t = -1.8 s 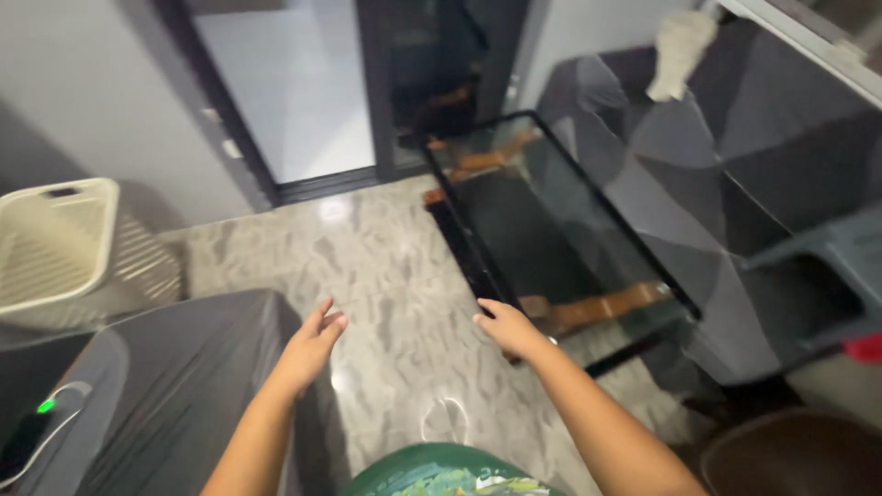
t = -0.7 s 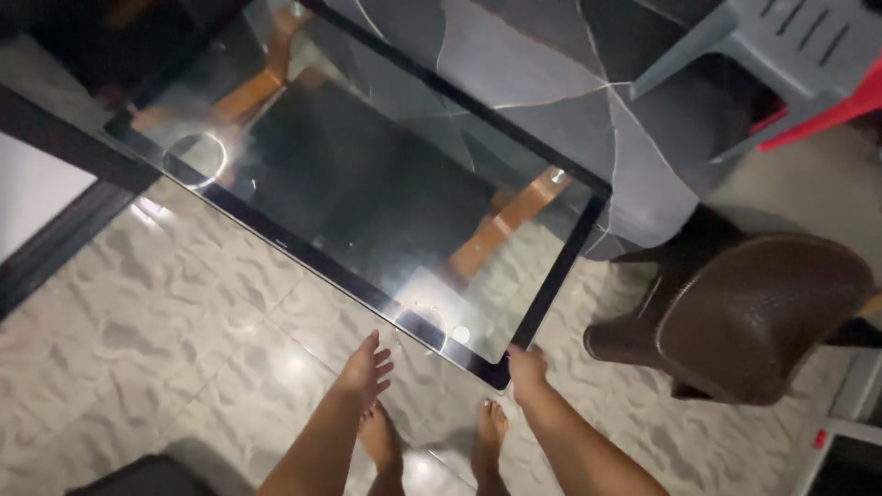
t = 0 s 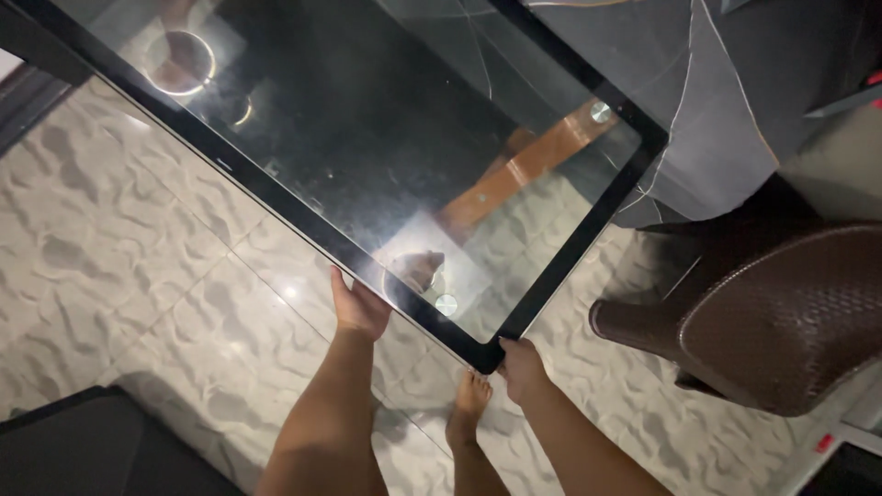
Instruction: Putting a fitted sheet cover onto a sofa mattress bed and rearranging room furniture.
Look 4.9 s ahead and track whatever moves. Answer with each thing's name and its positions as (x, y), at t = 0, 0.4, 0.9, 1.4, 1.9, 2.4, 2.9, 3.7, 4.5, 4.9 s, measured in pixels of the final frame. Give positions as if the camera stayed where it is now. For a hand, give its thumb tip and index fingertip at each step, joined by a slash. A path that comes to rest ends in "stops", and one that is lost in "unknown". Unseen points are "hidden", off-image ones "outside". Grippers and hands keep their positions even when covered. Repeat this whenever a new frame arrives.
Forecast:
black-framed glass coffee table: (351, 117) (348, 124) (330, 144) (312, 169) (313, 173) (328, 168) (315, 205) (279, 221) (249, 214) (249, 214)
left hand: (336, 266)/(381, 253) (352, 294)/(397, 282) (334, 316)/(353, 318) (287, 363)/(314, 369) (283, 359)/(297, 360) (285, 362)/(301, 363) (274, 416)/(296, 413) outside/(200, 466) outside/(307, 444) (717, 319)/(672, 280)
right hand: (502, 338)/(498, 336) (501, 341)/(497, 340) (449, 383)/(452, 384) unknown

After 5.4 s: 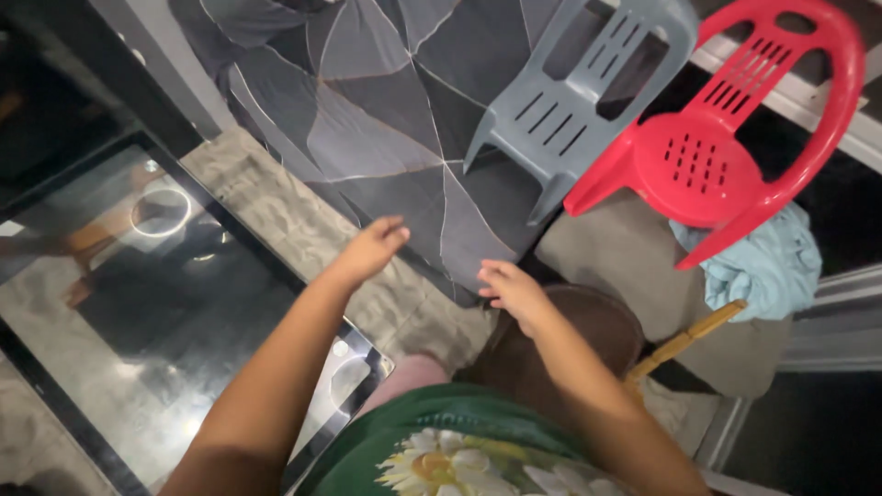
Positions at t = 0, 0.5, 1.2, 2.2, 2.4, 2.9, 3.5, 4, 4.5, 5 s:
gray-blue plastic chair: (572, 99) (572, 99) (572, 99) (415, 36) (303, 69) outside outside outside outside outside
left hand: (404, 234)/(398, 221) (400, 154)/(399, 157) (416, 69)/(418, 79) (370, 59)/(319, 54) (365, 76)/(269, 38) outside outside outside outside outside
right hand: (485, 271)/(481, 265) (490, 177)/(485, 180) (528, 56)/(525, 63) (361, 46)/(362, 10) (291, 107)/(268, 80) (130, 485)/outside outside outside (394, 467)/(392, 465) (394, 484)/(387, 478)

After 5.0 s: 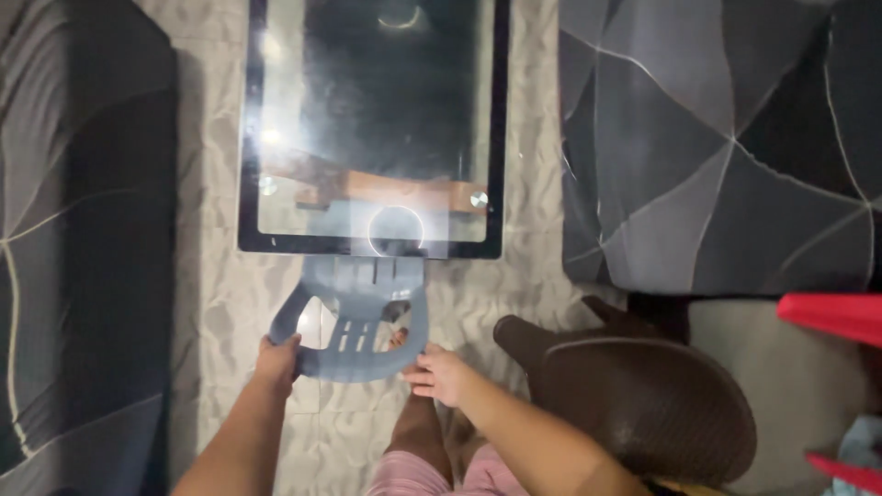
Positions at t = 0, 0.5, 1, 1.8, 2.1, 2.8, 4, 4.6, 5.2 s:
straw broom: hidden hidden outside outside outside (596, 465) outside outside (571, 11)
left hand: (301, 333)/(290, 331) (423, 338)/(407, 314) (620, 451)/(614, 435) outside/(657, 481) (614, 475)/(606, 457) (613, 466)/(626, 386) (659, 42)/(652, 43) (614, 30)/(603, 35) (590, 82)/(584, 86)
right hand: (420, 351)/(416, 338) (525, 357)/(520, 347) (746, 481)/(758, 481) outside outside (678, 384)/(628, 395) (683, 89)/(676, 78) outside (623, 80)/(616, 76)

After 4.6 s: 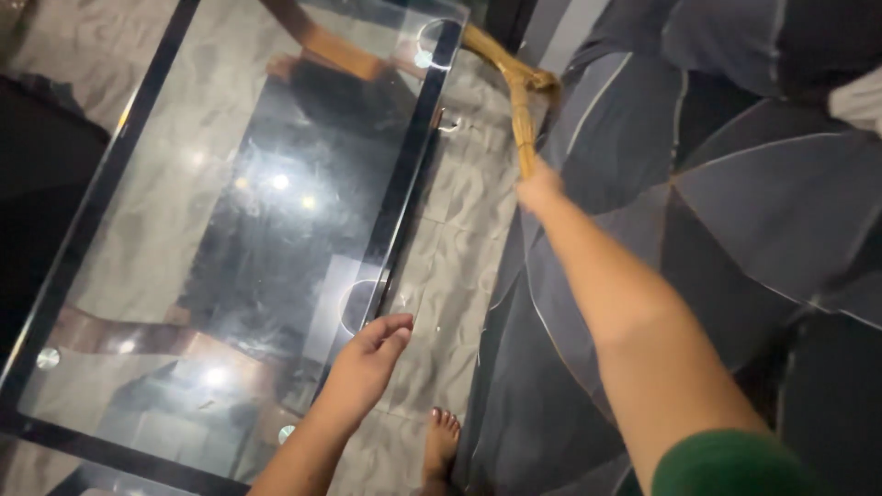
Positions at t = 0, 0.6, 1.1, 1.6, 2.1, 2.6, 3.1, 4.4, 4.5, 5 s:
straw broom: (518, 90) (477, 219) (490, 188) (437, 346) outside outside outside outside outside outside
left hand: (403, 336)/(409, 325) (392, 368)/(400, 357) (365, 398)/(376, 385) outside/(309, 495) outside outside outside outside outside outside
right hand: (517, 186)/(529, 159) (515, 314)/(514, 302) (507, 295)/(512, 257) (472, 469)/(467, 427) outside outside outside outside outside outside

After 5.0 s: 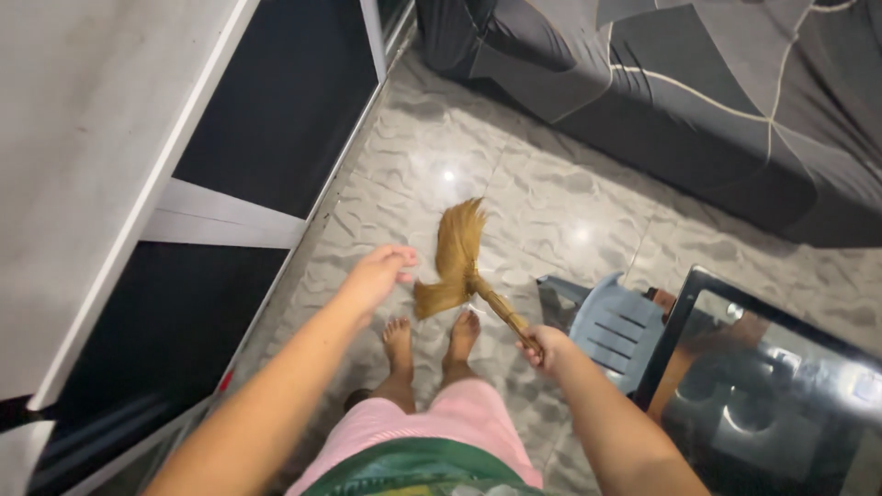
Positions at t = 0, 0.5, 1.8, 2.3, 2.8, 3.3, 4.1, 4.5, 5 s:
straw broom: (475, 282) (469, 277) (392, 242) (555, 221) (360, 152) (571, 143) (454, 37) (509, 25) (509, 25)
left hand: (401, 259)/(412, 255) (361, 262)/(373, 261) (349, 295)/(362, 294) (325, 243)/(339, 244) (372, 208)/(380, 207) (419, 129)/(428, 133) (481, 14)/(480, 4) (501, 4)/(482, 1) (637, 97)/(638, 103)
right hand: (521, 331)/(518, 337) (499, 332)/(499, 336) (420, 281)/(413, 286) (519, 282)/(521, 279) (436, 197)/(426, 205) (544, 182)/(546, 190) outside/(553, 9) (582, 70)/(578, 79) (621, 208)/(626, 232)

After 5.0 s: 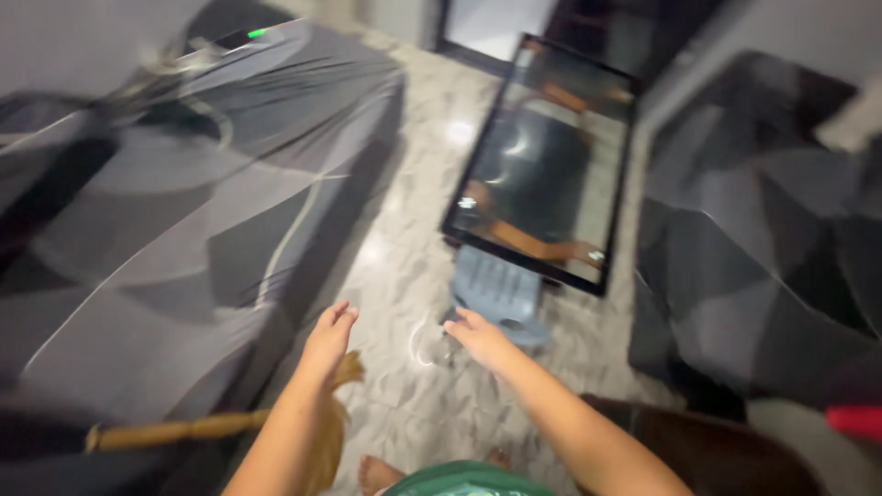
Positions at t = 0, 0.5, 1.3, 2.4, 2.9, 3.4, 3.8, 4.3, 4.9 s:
left hand: (352, 313)/(347, 304) (605, 310)/(593, 302) (751, 254)/(733, 255) (746, 177)/(736, 183) (730, 144)/(719, 147) (733, 128)/(733, 130) (735, 137)/(741, 142) (750, 144)/(750, 149) (767, 133)/(771, 131)
right hand: (448, 327)/(457, 311) (673, 348)/(671, 340) (794, 310)/(787, 315) (776, 230)/(775, 239) (749, 178)/(752, 186) (735, 162)/(742, 169) (729, 173)/(732, 177) (801, 151)/(801, 155) (805, 173)/(806, 177)

